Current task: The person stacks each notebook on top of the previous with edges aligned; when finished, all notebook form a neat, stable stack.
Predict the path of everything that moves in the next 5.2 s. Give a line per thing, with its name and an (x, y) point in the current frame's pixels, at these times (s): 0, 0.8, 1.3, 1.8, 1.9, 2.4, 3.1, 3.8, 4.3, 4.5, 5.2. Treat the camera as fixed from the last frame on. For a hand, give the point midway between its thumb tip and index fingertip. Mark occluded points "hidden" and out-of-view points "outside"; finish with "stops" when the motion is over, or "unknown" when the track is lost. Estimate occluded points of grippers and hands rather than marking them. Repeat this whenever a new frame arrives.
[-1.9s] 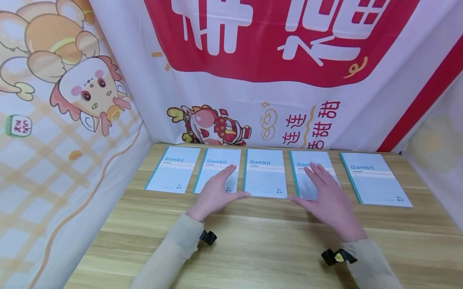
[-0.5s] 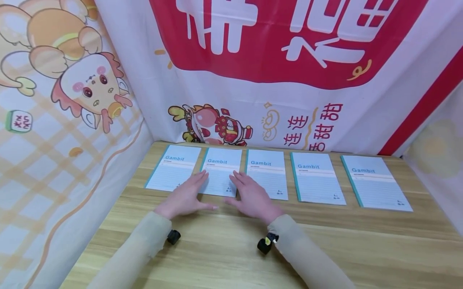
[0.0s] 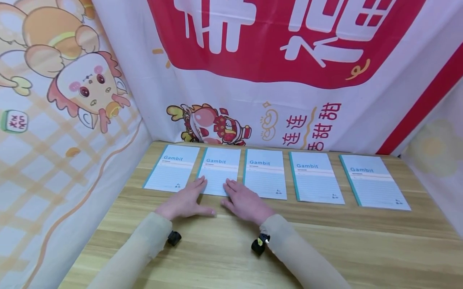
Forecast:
light blue Gambit notebook: (219, 170) (218, 178) (217, 186) (217, 186) (217, 186) (218, 187) (220, 188) (220, 182) (225, 173) (227, 171) (238, 167)
left hand: (208, 195) (206, 207) (204, 208) (192, 193) (192, 193) (192, 193) (194, 191) (193, 185) (197, 179) (199, 177) (210, 174)
right hand: (219, 193) (218, 204) (219, 212) (236, 199) (236, 201) (235, 202) (235, 203) (235, 201) (239, 197) (243, 194) (254, 189)

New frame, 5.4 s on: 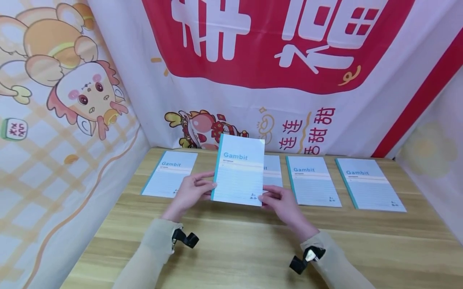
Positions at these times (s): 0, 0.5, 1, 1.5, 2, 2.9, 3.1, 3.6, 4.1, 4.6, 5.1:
light blue Gambit notebook: (239, 169) (250, 165) (259, 164) (265, 162) (267, 163) (264, 171) (264, 173) stops
left hand: (213, 177) (223, 173) (232, 172) (239, 170) (240, 170) (239, 180) stops
right hand: (257, 191) (267, 186) (276, 183) (284, 180) (284, 178) (282, 185) stops

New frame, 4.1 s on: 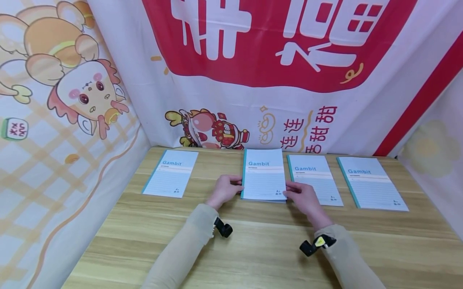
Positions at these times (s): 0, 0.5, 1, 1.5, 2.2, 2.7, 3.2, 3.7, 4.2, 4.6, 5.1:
left hand: (240, 182) (240, 182) (240, 182) (240, 182) (240, 183) (229, 175) (199, 172) (172, 178) (157, 188) stops
right hand: (281, 186) (281, 186) (280, 187) (280, 188) (278, 189) (284, 176) (283, 171) (254, 179) (224, 194) (196, 199) (171, 204)

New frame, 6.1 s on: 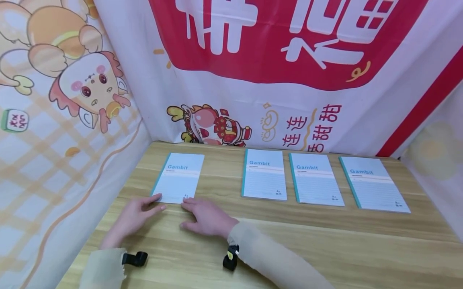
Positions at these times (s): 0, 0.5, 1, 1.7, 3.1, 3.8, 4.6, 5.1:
light blue Gambit notebook: (178, 177) (180, 180) (180, 181) (182, 181) (200, 162) (227, 158) (251, 157) (262, 160)
left hand: (160, 199) (157, 190) (155, 186) (158, 189) (176, 168) (203, 167) (227, 167) (237, 170)
right hand: (178, 213) (184, 201) (196, 194) (199, 194) (215, 188) (244, 180) (268, 178) (281, 177)

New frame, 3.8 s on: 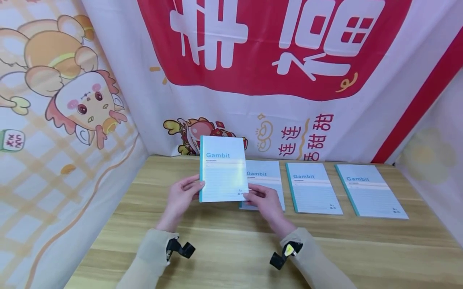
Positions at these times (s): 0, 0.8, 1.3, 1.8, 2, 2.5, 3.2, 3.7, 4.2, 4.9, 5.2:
light blue Gambit notebook: (224, 169) (247, 167) (259, 169) (263, 173) (262, 176) (262, 182) stops
left hand: (200, 178) (223, 177) (234, 180) (239, 183) (239, 185) (239, 189) (238, 190) (238, 190) (238, 191) (238, 186) (242, 182)
right hand: (241, 189) (265, 187) (277, 186) (281, 188) (280, 190) (279, 195) (278, 196) (278, 197) (279, 195) (279, 194) (289, 185)

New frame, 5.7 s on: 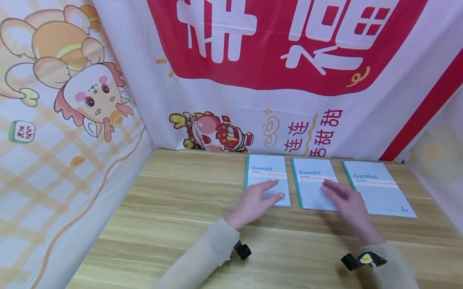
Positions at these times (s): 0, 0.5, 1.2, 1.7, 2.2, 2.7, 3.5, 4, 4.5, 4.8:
light blue Gambit notebook: (318, 183) (318, 183) (318, 183) (318, 185) (319, 189) (318, 191) (318, 193) stops
left hand: (279, 187) (312, 204) (315, 208) (314, 217) (314, 223) (313, 226) (309, 212) (303, 206) (300, 202) (301, 201)
right hand: (321, 182) (342, 188) (333, 200) (330, 205) (331, 211) (330, 213) (333, 206) (333, 199) stops

